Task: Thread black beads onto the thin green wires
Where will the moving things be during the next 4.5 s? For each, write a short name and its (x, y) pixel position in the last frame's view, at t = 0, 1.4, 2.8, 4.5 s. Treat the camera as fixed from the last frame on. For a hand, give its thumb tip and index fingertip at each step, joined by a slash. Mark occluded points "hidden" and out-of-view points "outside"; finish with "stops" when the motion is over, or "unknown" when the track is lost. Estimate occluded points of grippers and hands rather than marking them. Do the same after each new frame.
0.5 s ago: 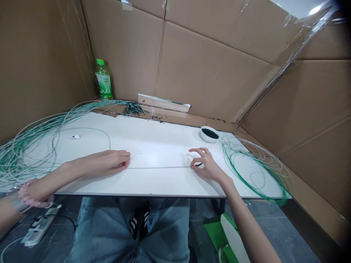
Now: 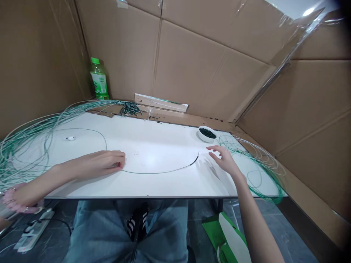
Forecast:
thin green wire with black beads: (145, 173) (143, 194) (136, 196) (187, 105)
left hand: (122, 167)/(118, 173) (185, 148)/(186, 150) (184, 148)/(185, 151) (96, 84)/(91, 89)
right hand: (207, 153)/(207, 150) (185, 142)/(184, 142) (185, 145)/(183, 147) unknown

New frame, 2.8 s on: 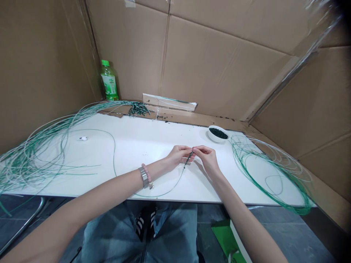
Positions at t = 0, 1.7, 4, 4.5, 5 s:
thin green wire with black beads: (145, 197) (198, 103) (117, 104) hidden hidden
left hand: (194, 148)/(195, 152) (107, 85)/(103, 90) unknown

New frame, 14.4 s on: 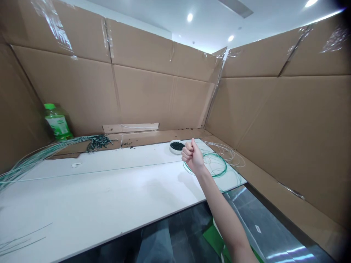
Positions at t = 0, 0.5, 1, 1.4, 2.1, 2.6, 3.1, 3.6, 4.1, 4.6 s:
thin green wire: (93, 172) (87, 180) (76, 202) (89, 197) (112, 174) (129, 165) (122, 205) (147, 219) (143, 209) (146, 200)
right hand: (189, 138)/(184, 147) (190, 136)/(187, 152) outside (19, 145)/(15, 141) (155, 153)/(156, 163) (186, 151)/(189, 157) (194, 150)/(193, 158) (151, 163)/(151, 176) (158, 149)/(158, 149) (170, 142)/(171, 141)

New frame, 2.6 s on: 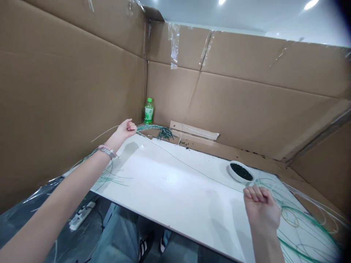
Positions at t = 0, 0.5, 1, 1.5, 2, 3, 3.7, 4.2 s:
thin green wire: (189, 167) (169, 196) (198, 236) (190, 218) (190, 208) (178, 227) (177, 229) (177, 229)
left hand: (129, 117)/(133, 117) (120, 150)/(116, 149) (208, 175)/(209, 175) (199, 163)/(199, 167) (187, 160)/(187, 162) (185, 160)/(185, 160) stops
right hand: (263, 187)/(267, 199) (275, 192)/(270, 202) (215, 179)/(210, 192) (219, 164)/(218, 164) (230, 161)/(231, 160) (209, 166)/(209, 165) stops

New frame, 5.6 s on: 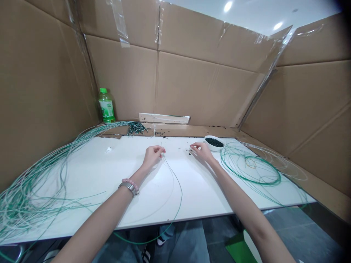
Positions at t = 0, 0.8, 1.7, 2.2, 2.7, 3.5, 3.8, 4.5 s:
right hand: (190, 147)/(190, 146) (209, 140)/(212, 138) (192, 150)/(192, 149) stops

